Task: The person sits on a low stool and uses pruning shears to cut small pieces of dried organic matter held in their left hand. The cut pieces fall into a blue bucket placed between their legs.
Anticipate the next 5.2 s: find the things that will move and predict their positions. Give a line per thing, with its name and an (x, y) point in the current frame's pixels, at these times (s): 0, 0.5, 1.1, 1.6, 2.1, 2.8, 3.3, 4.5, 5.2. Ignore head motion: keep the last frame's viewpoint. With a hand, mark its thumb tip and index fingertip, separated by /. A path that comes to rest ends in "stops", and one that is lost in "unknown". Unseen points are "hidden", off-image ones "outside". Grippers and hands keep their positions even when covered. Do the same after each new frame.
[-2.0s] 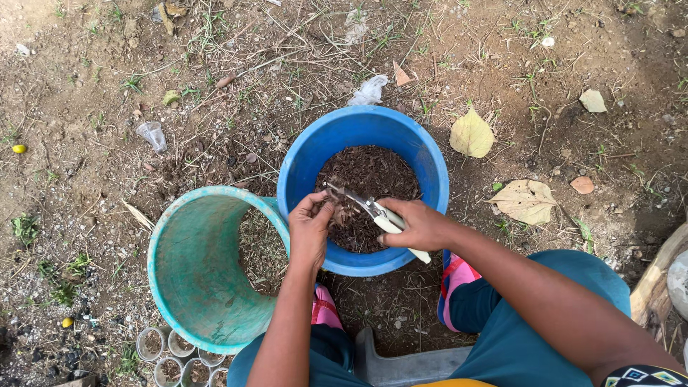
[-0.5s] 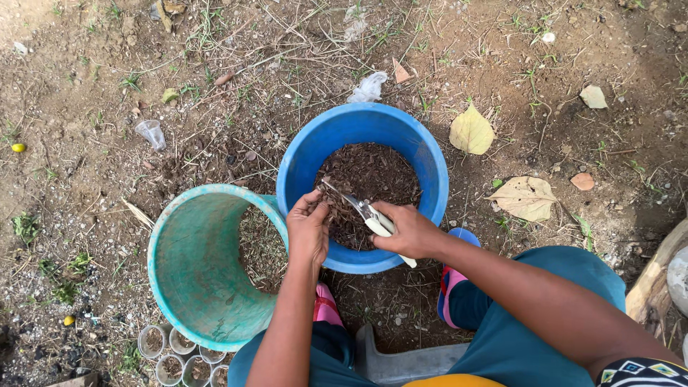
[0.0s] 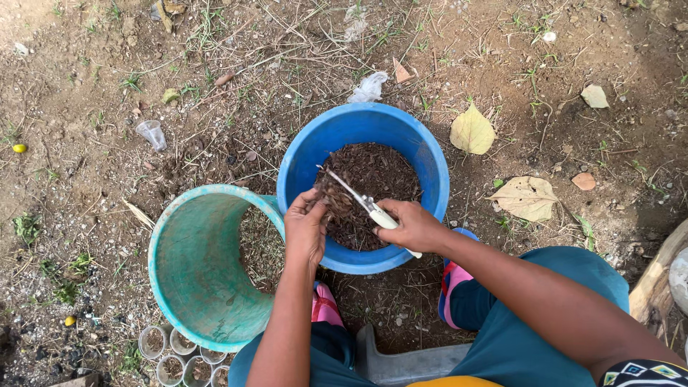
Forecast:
handful of dried brown leaf matter: (330, 195) (328, 205) (336, 202) (324, 190) (333, 206) stops
left hand: (324, 199)/(320, 190) (328, 202)/(326, 192) (333, 205)/(331, 195) (317, 198)/(315, 185) (335, 204)/(333, 193) (329, 200)/(326, 189) (333, 204)/(332, 195) (335, 205)/(336, 196) (330, 201)/(329, 191)
right hand: (377, 234)/(374, 211) (373, 249)/(367, 203) (379, 240)/(374, 215) (373, 247)/(367, 210) (371, 246)/(371, 213) (375, 247)/(368, 209) (377, 246)/(371, 219) (373, 249)/(370, 217) (373, 251)/(368, 220)

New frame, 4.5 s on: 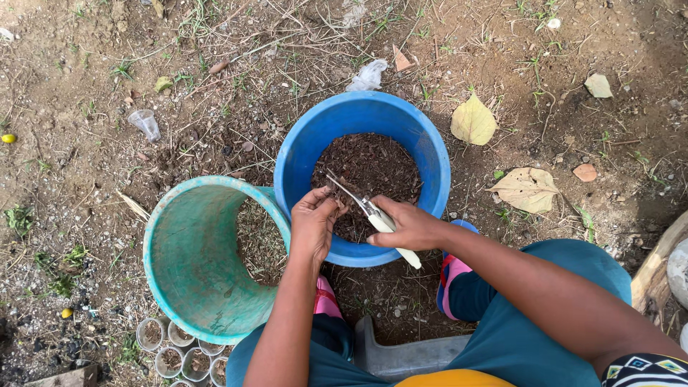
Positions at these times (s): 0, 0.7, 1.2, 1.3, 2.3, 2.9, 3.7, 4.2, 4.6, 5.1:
white-handled pruning shears: (371, 211) (370, 212) (373, 208) (372, 209) (375, 206) (373, 212) (409, 133) (406, 132) (409, 133) (402, 138)
handful of dried brown leaf matter: (335, 200) (332, 196) (330, 187) (328, 186) (326, 185) (328, 192) hidden hidden hidden hidden
left hand: (334, 196)/(335, 188) (329, 193)/(328, 183) (327, 191)/(328, 179) (324, 190)/(327, 179) (321, 190)/(314, 180) (329, 194)/(319, 188) (326, 206)/(316, 193) (329, 213)/(320, 206) (333, 160)/(322, 152) (384, 153)/(379, 150)
right hand: (373, 241)/(370, 208) (373, 243)/(368, 212) (372, 237)/(371, 203) (373, 239)/(372, 207) (373, 236)/(372, 199) (382, 238)/(383, 211) (407, 169)/(403, 135) (405, 165)/(398, 133) (407, 166)/(400, 131) (403, 173)/(397, 136)

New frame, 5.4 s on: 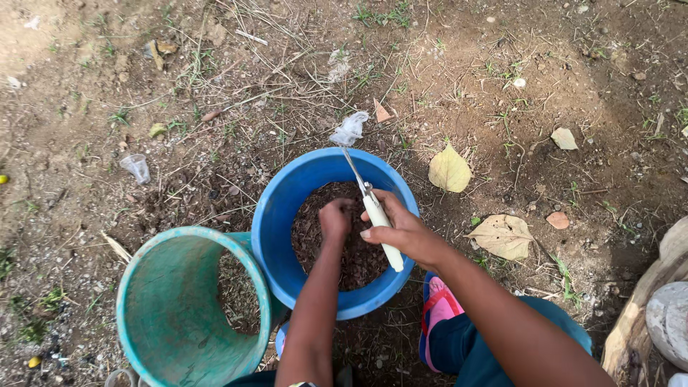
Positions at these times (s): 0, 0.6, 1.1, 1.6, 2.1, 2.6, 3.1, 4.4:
white-handled pruning shears: (370, 200) (358, 253) (332, 275) (333, 265) (330, 271) (332, 267) stops
handful of dried brown leaf matter: (346, 210) (290, 223) (287, 247) (294, 244) (291, 248) (294, 249) (284, 245) (305, 257)
left hand: (347, 207)/(349, 199) (286, 230)/(281, 213) (293, 257)/(289, 239) (297, 251)/(295, 235) (293, 249)/(288, 233) (297, 250)/(295, 236) (283, 244)/(283, 231) (302, 253)/(300, 244)
right hand: (367, 236)/(365, 193) (364, 291)/(359, 249) (337, 308)/(336, 269) (336, 292)/(334, 263) (331, 305)/(330, 260) (335, 299)/(336, 261) (336, 300)/(334, 259) (335, 297)/(333, 256)

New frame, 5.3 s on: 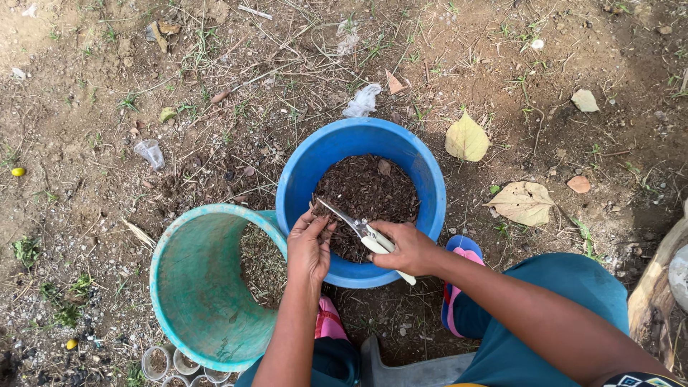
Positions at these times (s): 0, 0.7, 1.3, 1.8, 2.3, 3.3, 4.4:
white-handled pruning shears: (365, 233) (368, 229) (366, 232) (368, 230) (365, 234) (364, 235) (374, 220)

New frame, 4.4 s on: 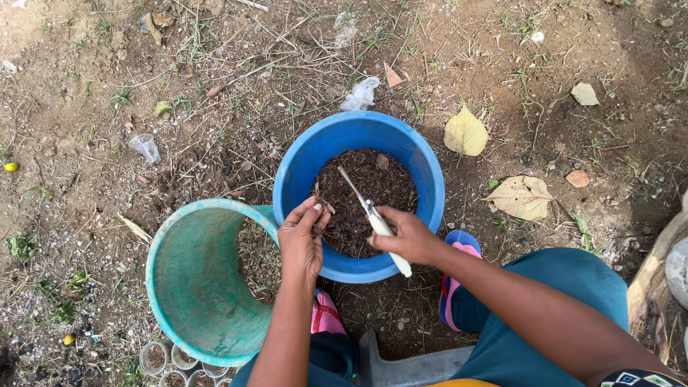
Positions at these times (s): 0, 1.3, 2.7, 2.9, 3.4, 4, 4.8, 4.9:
white-handled pruning shears: (373, 215) (417, 140) (425, 130) (421, 126) (415, 129) (412, 134) (374, 195) (373, 207)
left hand: (316, 207)/(315, 202) (316, 212)/(306, 190) (338, 169)/(336, 165) (372, 163)/(363, 157) (402, 218)/(402, 204) (378, 226)/(387, 222) (319, 209)/(316, 196) (317, 212)/(316, 197)
right hand: (371, 243)/(372, 214) (413, 170)/(405, 146) (414, 159)/(412, 130) (410, 156)/(408, 126) (403, 158)/(406, 127) (400, 161)/(405, 129) (376, 225)/(371, 192) (380, 237)/(372, 201)

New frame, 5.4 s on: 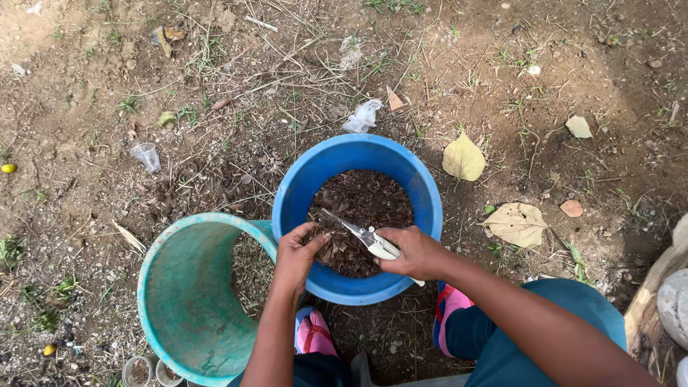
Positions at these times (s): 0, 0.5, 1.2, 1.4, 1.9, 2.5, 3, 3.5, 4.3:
handful of dried leaves and twigs: (319, 236) (317, 229) (321, 231) (326, 239) (328, 236) (318, 225) (328, 231) stops
left hand: (328, 236)/(330, 225) (324, 231)/(322, 222) (322, 229)/(322, 219) (327, 234)/(327, 226) (335, 237)/(337, 225) (315, 226)/(314, 213) (325, 232)/(325, 220) (327, 230)/(329, 217) (333, 231)/(333, 215)
right hand: (378, 264)/(374, 238) (386, 268)/(374, 223) (387, 270)/(374, 224) (386, 270)/(376, 225) (385, 267)/(376, 231) (388, 266)/(378, 224) (386, 269)/(379, 236) (384, 263)/(378, 240) (379, 270)/(379, 242)

